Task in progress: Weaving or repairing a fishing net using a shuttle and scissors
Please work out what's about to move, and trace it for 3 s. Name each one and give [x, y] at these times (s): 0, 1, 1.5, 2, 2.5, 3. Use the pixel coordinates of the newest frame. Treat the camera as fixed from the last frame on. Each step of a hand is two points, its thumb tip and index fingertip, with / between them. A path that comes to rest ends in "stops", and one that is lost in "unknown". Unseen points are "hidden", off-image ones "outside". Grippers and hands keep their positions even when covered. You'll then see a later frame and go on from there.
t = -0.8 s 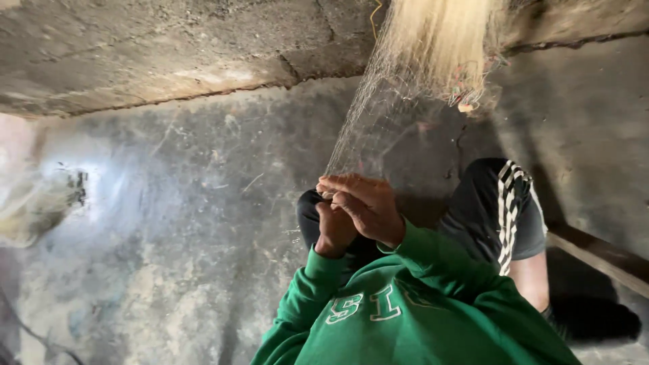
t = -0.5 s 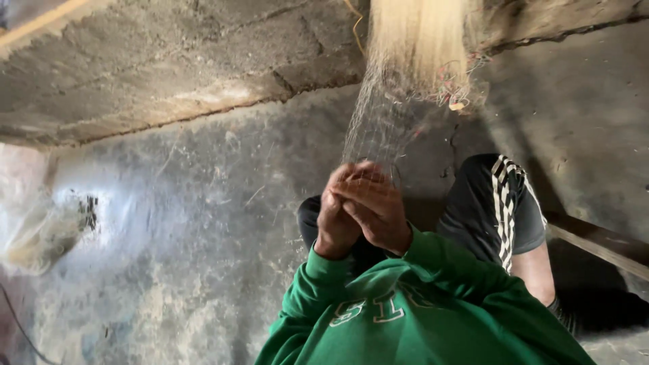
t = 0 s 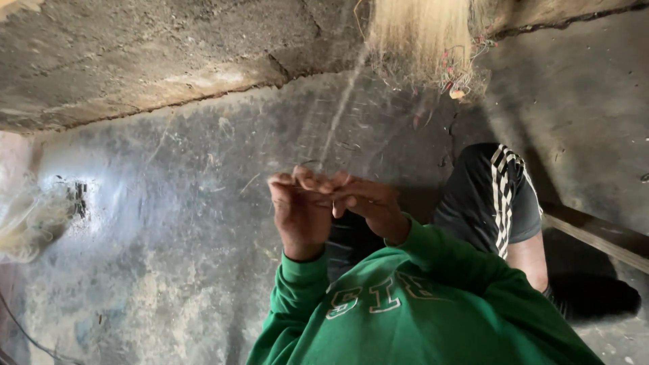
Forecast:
pale nylon fishing net: [411, 56] [403, 78] [402, 70] [393, 64] [375, 63] [384, 75]
left hand: [273, 189]/[288, 184] [285, 146]/[295, 142] [336, 182]/[364, 177] [287, 187]/[298, 184] [272, 185]/[282, 183] [284, 175]/[294, 173]
right hand: [346, 200]/[330, 199] [448, 184]/[434, 173] [359, 196]/[350, 167] [358, 188]/[337, 188] [425, 93]/[396, 90] [447, 172]/[439, 173]

